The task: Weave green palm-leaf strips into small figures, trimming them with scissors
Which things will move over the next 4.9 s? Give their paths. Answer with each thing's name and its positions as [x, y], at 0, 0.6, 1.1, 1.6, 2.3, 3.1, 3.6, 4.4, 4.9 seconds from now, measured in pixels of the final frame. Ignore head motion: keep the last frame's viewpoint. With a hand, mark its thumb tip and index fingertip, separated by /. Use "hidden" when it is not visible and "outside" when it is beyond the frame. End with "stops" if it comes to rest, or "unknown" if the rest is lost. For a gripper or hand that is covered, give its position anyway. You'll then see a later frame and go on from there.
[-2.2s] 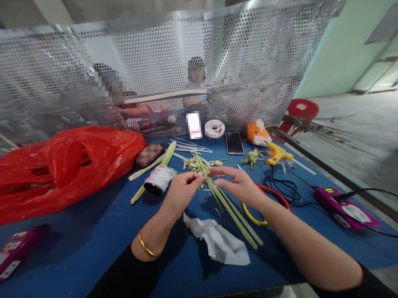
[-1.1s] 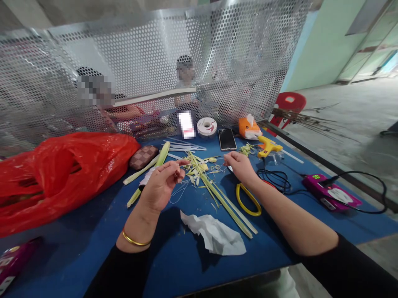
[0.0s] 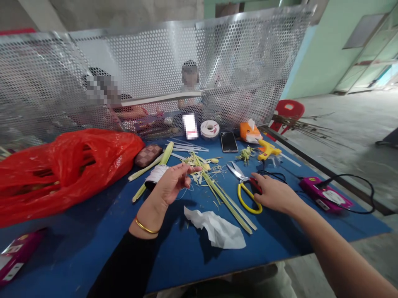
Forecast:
scissors with red and yellow handles: [246, 184] [246, 184] [246, 194] [222, 200] [227, 193] [254, 191] stops
long loose end of white spool thread: [184, 187] [184, 186] [185, 184] [186, 184] [193, 183] [180, 189] stops
left hand: [192, 165]/[190, 171] [194, 167]/[190, 172] [190, 162]/[188, 169] [192, 164]/[189, 170] [201, 171]/[198, 178] [174, 165]/[173, 169] [170, 176]/[167, 166] [201, 188]/[203, 188] [192, 184]/[194, 183]
right hand: [257, 192]/[252, 176] [254, 196]/[251, 179] [252, 204]/[241, 195] [229, 186]/[215, 202] [223, 176]/[211, 189] [255, 194]/[261, 193] [205, 180]/[204, 183] [229, 167]/[229, 168] [229, 197]/[229, 198]

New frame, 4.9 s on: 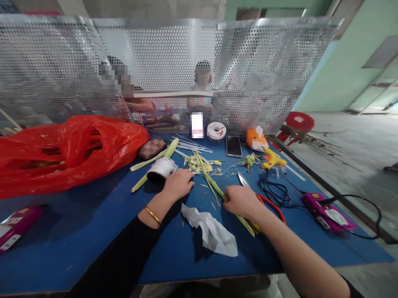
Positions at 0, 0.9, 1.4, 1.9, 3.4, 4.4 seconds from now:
bunch of long green palm-leaf strips: [228, 201] [263, 220] [295, 223] [295, 226] [237, 156] [218, 135]
long loose end of white spool thread: [180, 183] [180, 183] [182, 173] hidden [148, 193] [148, 193]
left hand: [192, 182]/[194, 181] [222, 188]/[220, 187] [210, 173]/[206, 157] unknown
right hand: [228, 201]/[228, 201] [249, 209]/[252, 212] [265, 212]/[271, 218] [256, 210]/[262, 215] [221, 164]/[225, 167] [219, 163]/[222, 169]

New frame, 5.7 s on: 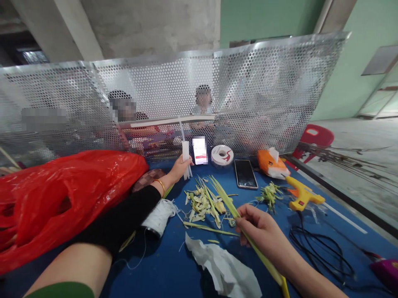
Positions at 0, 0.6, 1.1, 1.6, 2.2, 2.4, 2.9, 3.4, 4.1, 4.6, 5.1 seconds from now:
bunch of long green palm-leaf strips: [247, 230] [244, 232] [240, 230] [236, 230] [242, 228] [247, 246] [232, 274] [221, 260] [221, 244] [214, 255] outside
bunch of translucent white glue sticks: [186, 154] [171, 143] [177, 152] [181, 159] [178, 166] stops
left hand: [191, 159]/[191, 159] [167, 148]/[169, 145] unknown
right hand: [233, 218]/[236, 222] [232, 219]/[234, 224] [229, 223]/[231, 228] [226, 225]/[229, 231] [233, 220]/[235, 224] [233, 230]/[238, 234] [222, 259]/[224, 256] [224, 248]/[214, 272] outside outside outside

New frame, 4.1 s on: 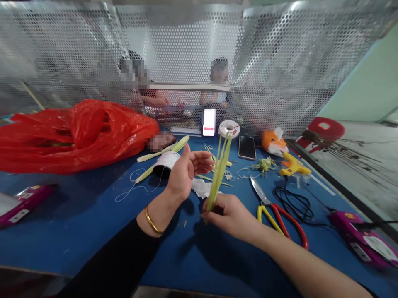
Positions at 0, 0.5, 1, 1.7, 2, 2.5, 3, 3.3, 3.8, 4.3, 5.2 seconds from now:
bunch of long green palm-leaf strips: [217, 178] [210, 186] [199, 205] [209, 214] [209, 213] [209, 211] [207, 211] [195, 200] [201, 206] [202, 206] [200, 211]
short piece of white thread: [243, 171] [243, 171] [243, 171] [243, 171] [243, 171] [243, 171] [243, 171] [243, 171] [240, 173] [230, 182] [230, 173]
left hand: [190, 144]/[211, 156] [207, 152]/[220, 159] [220, 163]/[225, 171] [234, 182]/[238, 195] [235, 180]/[234, 191] [236, 185]/[236, 194] [225, 172]/[226, 178] [204, 159]/[207, 159] [218, 171]/[220, 176] [224, 172]/[225, 178] [230, 180]/[228, 187]
right hand: [205, 215]/[205, 216] [201, 221]/[202, 226] [206, 224]/[212, 230] [231, 177]/[231, 181] [231, 175]/[233, 180] [231, 180]/[235, 184] [229, 176]/[224, 175] [205, 242]/[191, 239] [247, 175]/[244, 175] [238, 177]/[241, 181] [243, 166]/[245, 173]

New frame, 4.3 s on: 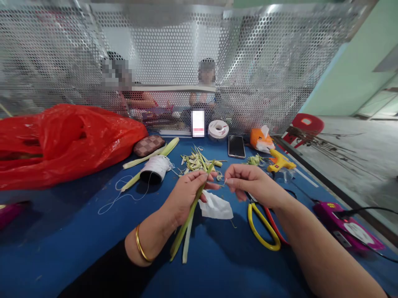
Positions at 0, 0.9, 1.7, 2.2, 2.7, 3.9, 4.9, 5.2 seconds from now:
bunch of long green palm-leaf strips: [190, 212] [188, 218] [185, 196] [183, 194] [199, 196] [187, 189] [190, 186] [186, 186]
short piece of white thread: [220, 184] [225, 175] [213, 174] [207, 184] [221, 183] [209, 182] [213, 179] [208, 181]
left hand: [211, 174]/[213, 181] [218, 182]/[216, 190] [207, 175]/[210, 184] [208, 179]/[210, 185] [219, 190]/[220, 198] [205, 176]/[210, 175] [209, 178]/[211, 182] [205, 175]/[210, 176]
right hand: [225, 179]/[229, 182] [229, 168]/[232, 174] [221, 179]/[221, 184] [214, 197]/[212, 203] [220, 177]/[224, 183] [215, 194]/[216, 204] [214, 181]/[216, 189] [213, 190]/[213, 199]

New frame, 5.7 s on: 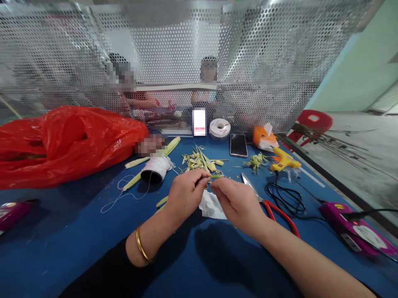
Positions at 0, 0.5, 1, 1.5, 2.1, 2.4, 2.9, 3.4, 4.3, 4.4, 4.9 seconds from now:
bunch of long green palm-leaf strips: [187, 189] [197, 193] [187, 187] [189, 189] [197, 196] [192, 190] [186, 227] [193, 245] [191, 236] [186, 234] [182, 240]
short piece of white thread: [210, 181] [220, 184] [209, 179] [209, 183] [219, 189] [214, 182] [210, 185] [206, 187] [205, 183] [205, 182] [206, 187]
left hand: [208, 179]/[214, 181] [217, 192]/[220, 195] [207, 178]/[210, 179] [208, 181]/[214, 183] [217, 197]/[218, 198] [215, 184]/[217, 179] [214, 179]/[209, 181] [203, 184]/[204, 183] [208, 184]/[201, 182] [208, 186]/[200, 178] [205, 190]/[207, 189]
right hand: [216, 189]/[213, 196] [218, 177]/[223, 184] [212, 185]/[214, 194] [213, 190]/[212, 201] [217, 183]/[221, 189] [212, 182]/[216, 190] [217, 187]/[217, 199] [220, 190]/[211, 190] [210, 188]/[213, 192] [211, 187]/[214, 190] [209, 189]/[211, 193]

